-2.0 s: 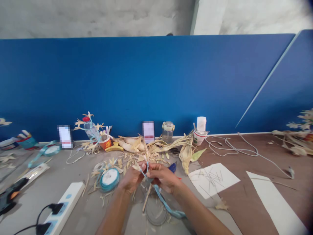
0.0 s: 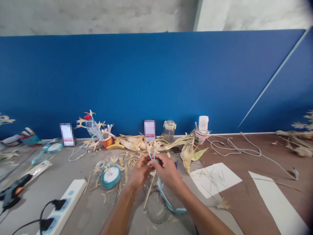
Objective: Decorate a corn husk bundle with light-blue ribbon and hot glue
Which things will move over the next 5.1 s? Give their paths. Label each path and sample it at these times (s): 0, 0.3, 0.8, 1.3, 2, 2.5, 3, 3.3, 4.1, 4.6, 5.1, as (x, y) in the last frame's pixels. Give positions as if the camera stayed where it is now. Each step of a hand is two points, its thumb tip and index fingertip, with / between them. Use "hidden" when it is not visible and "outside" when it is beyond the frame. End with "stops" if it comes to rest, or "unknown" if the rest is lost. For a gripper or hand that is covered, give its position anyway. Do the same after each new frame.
left hand: (152, 162)/(153, 156) (150, 161)/(151, 158) (146, 159)/(146, 160) (151, 162)/(150, 165) (153, 168)/(149, 174) (154, 169)/(149, 173) (152, 164)/(152, 163) (153, 165)/(153, 166) (155, 170)/(154, 168) (154, 168)/(154, 167) (152, 167)/(148, 166)
right hand: (152, 161)/(151, 162) (149, 166)/(149, 164) (154, 162)/(155, 161) (153, 160)/(153, 165) (151, 173)/(155, 176) (149, 174)/(152, 176) (151, 166)/(154, 170) (152, 165)/(154, 169) (154, 168)/(155, 172) (154, 161)/(158, 165) (158, 167)/(160, 168)

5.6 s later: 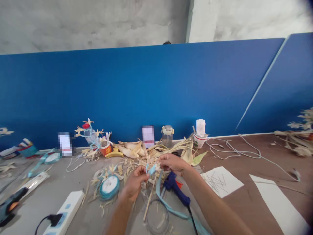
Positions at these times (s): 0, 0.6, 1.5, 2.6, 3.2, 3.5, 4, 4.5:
light-blue ribbon strip: (164, 202) (179, 200) (151, 189) (163, 205) (164, 206) (164, 206) (163, 206) (166, 208)
left hand: (151, 174)/(147, 174) (152, 176)/(149, 175) (149, 171)/(144, 168) (147, 167)/(144, 168) (148, 167)/(144, 166) (147, 167)/(142, 168) (147, 167)/(146, 168) (149, 169)/(151, 168)
right hand: (158, 163)/(160, 166) (156, 169)/(158, 175) (153, 206)/(151, 203) (146, 173)/(150, 177) (150, 176)/(152, 177) (149, 175)/(151, 176) (149, 175)/(150, 176) (150, 172)/(148, 175)

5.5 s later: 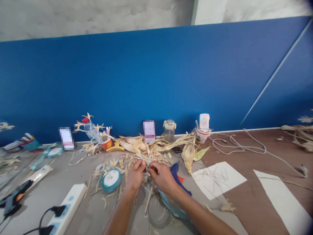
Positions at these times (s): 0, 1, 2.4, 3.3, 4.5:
left hand: (146, 162)/(147, 168) (147, 161)/(148, 163) (145, 160)/(147, 168) (143, 159)/(143, 156) (148, 163)/(147, 161)
right hand: (151, 170)/(148, 174) (153, 165)/(152, 169) (149, 166)/(150, 171) (153, 163)/(152, 168) (149, 171)/(148, 176)

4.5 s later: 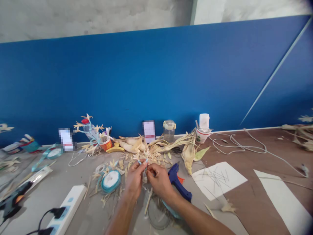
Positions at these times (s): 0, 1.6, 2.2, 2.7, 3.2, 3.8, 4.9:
light-blue ribbon strip: (167, 206) (165, 203) (165, 202) (163, 200) stops
left hand: (148, 163)/(147, 162) (143, 160)/(143, 161) stops
right hand: (149, 171)/(148, 177) (149, 168)/(149, 172) (149, 167)/(151, 171) (150, 167)/(152, 170) (149, 167)/(151, 170) (150, 165)/(150, 165) (179, 184)/(176, 167)

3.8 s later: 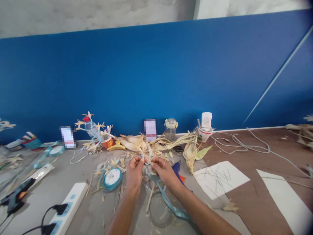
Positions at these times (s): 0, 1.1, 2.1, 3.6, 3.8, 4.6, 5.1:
blue hot glue gun: (177, 172) (175, 176) (164, 165) stops
right hand: (152, 163)/(151, 163) (181, 183)/(178, 166) (164, 174)/(160, 162) (164, 175)/(162, 158) stops

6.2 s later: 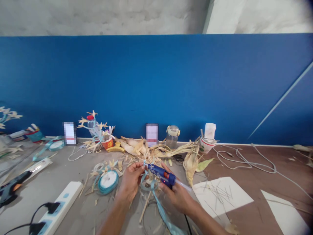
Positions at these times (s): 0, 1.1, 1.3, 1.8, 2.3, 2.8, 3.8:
corn husk flower stem: (146, 172) (146, 173) (145, 173) (146, 174) (149, 176) (152, 178) (153, 179)
blue hot glue gun: (162, 174) (170, 171) (170, 173) (172, 180) (178, 174) stops
left hand: (147, 166)/(145, 167) (146, 166)/(144, 166) (145, 166)/(143, 166) (146, 166)/(143, 166) (150, 169)/(149, 169) (155, 174)/(152, 175) (154, 174)/(156, 172)
right hand: (162, 184)/(160, 164) (167, 178)/(171, 157) (174, 181)/(174, 161) (170, 178)/(165, 167) (151, 166)/(150, 164) (154, 169)/(152, 167) (154, 168)/(159, 168)

